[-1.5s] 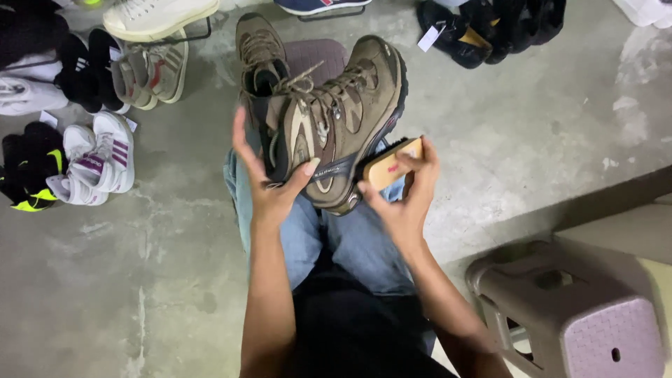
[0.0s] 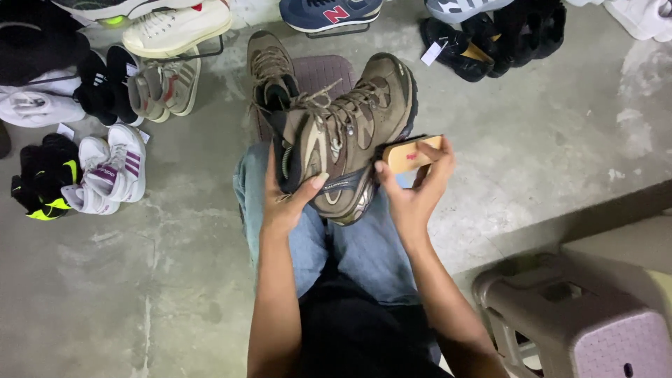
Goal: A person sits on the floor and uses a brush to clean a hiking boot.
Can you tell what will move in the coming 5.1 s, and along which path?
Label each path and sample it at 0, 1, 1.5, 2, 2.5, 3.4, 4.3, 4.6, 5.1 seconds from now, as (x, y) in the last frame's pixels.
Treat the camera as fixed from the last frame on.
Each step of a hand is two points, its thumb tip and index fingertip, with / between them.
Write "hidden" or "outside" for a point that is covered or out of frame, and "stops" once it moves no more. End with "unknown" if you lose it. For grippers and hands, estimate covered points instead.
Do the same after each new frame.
wooden shoe brush: (412, 153) (407, 160) (427, 151) (417, 155) (406, 163) (402, 169) (395, 171) (391, 176) (406, 170)
right hand: (373, 166)/(418, 147) (361, 177)/(410, 154) (384, 161)/(430, 146) (372, 171)/(419, 149) (362, 183)/(410, 158) (358, 185)/(406, 164) (354, 190)/(400, 164) (352, 198)/(396, 172) (365, 186)/(410, 165)

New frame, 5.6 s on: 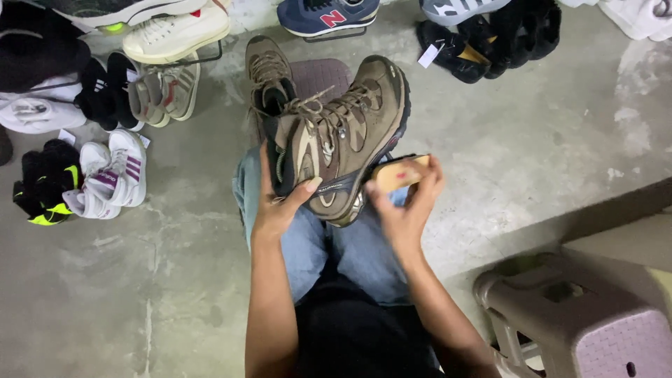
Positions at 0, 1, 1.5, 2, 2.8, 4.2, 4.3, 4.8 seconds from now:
brown hiking boot: (338, 141) (339, 140) (338, 139) (338, 141) (351, 146) (346, 142) stops
wooden shoe brush: (401, 172) (399, 181) (397, 176) (382, 191) (377, 203) (375, 194) (365, 213) (382, 192)
left hand: (325, 180)/(271, 131) (331, 183)/(280, 130) (332, 183)/(277, 131) (326, 184)/(274, 134) (328, 168)/(299, 112) (323, 160)/(301, 108) stops
right hand: (362, 186)/(404, 165) (362, 186)/(401, 176) (364, 185)/(401, 165) (361, 207)/(384, 189) (365, 219)/(384, 198) (367, 212)/(385, 191) (360, 227)/(373, 208) (372, 206)/(393, 186)

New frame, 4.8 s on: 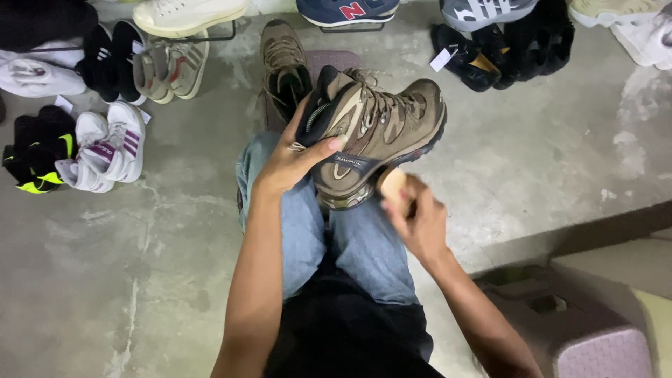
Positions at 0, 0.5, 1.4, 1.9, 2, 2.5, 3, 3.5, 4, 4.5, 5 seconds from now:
wooden shoe brush: (395, 188) (392, 185) (402, 185) (396, 191) (398, 192) (404, 182) (388, 199) (382, 209) (403, 183) (394, 189) (376, 212)
right hand: (383, 201)/(406, 183) (379, 201)/(403, 188) (390, 197)/(414, 175) (386, 203)/(405, 187) (388, 206)/(408, 193) (391, 194)/(416, 175) (386, 212)/(399, 191) (376, 222)/(390, 197) (392, 199)/(415, 184) (381, 204)/(404, 189) (372, 222)/(386, 203)

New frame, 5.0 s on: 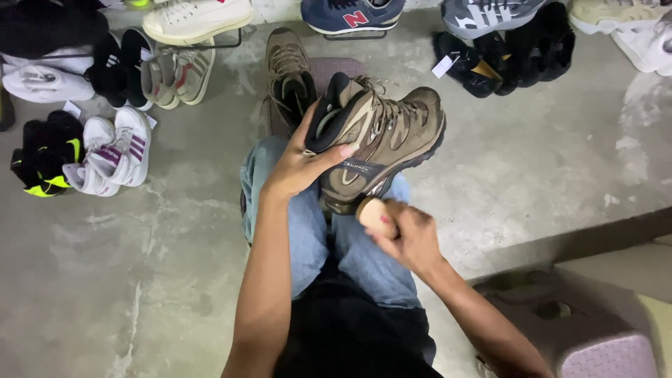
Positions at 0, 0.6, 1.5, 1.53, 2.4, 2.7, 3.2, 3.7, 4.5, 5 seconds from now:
wooden shoe brush: (376, 216) (384, 206) (385, 205) (381, 209) (362, 221) (359, 225) (364, 220) (381, 203) (392, 196) (393, 200)
left hand: (351, 155)/(334, 99) (354, 150)/(337, 96) (362, 148)/(339, 93) (362, 148)/(339, 93) (372, 148)/(348, 92) (372, 151)/(346, 94) (375, 150)/(350, 92) (368, 149)/(345, 94) (373, 149)/(348, 94) (375, 149)/(348, 90)
right hand: (372, 226)/(385, 207) (378, 218)/(394, 202) (374, 219)/(397, 196) (371, 224)/(390, 203) (355, 233)/(382, 219) (360, 231)/(372, 213) (358, 231)/(386, 218) (371, 218)/(393, 195) (377, 207)/(406, 192) (379, 213)/(405, 196)

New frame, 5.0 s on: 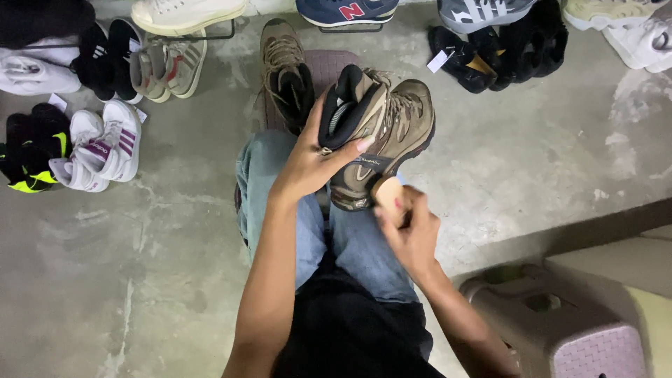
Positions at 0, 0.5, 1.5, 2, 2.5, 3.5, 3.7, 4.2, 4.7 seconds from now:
brown hiking boot: (375, 132) (368, 131) (365, 135) (368, 137) (370, 134) (378, 138) (376, 140) (374, 130) (379, 118)
wooden shoe brush: (390, 197) (373, 218) (391, 194) (416, 169) (422, 159) (460, 146) (452, 150) (448, 143) (415, 174)
left hand: (372, 147)/(344, 86) (360, 142)/(334, 88) (343, 147)/(322, 100) (341, 154)/(322, 104) (338, 152)/(319, 102) (341, 157)/(324, 101) (339, 161)/(318, 107) (317, 161)/(321, 139) (311, 112)/(308, 63)
right hand: (376, 210)/(401, 193) (364, 227)/(385, 213) (378, 204)/(403, 190) (401, 175)/(428, 161) (414, 167)/(435, 155) (456, 149)/(470, 142) (462, 139)/(456, 147) (452, 134)/(436, 120) (359, 194)/(426, 157)

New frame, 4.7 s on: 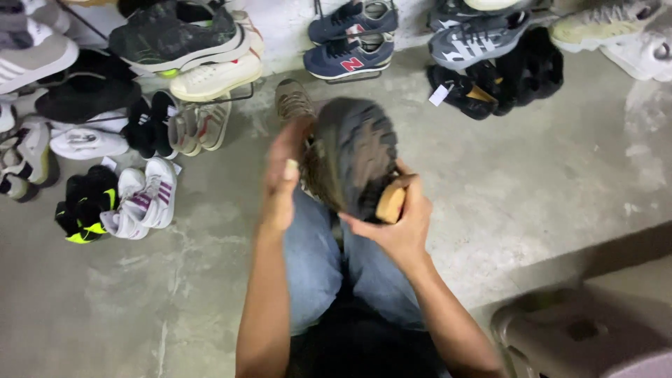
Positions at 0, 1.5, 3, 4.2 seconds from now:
brown hiking boot: (354, 158) (332, 220) (336, 216) (332, 212)
wooden shoe brush: (388, 202) (353, 188) (323, 209) (315, 205)
left hand: (299, 157)/(296, 120) (316, 188)/(338, 163) (323, 169)/(337, 183) (305, 180)/(338, 172)
right hand: (342, 222)/(397, 187) (303, 230)/(366, 152) (271, 254)/(316, 183) (268, 249)/(317, 189)

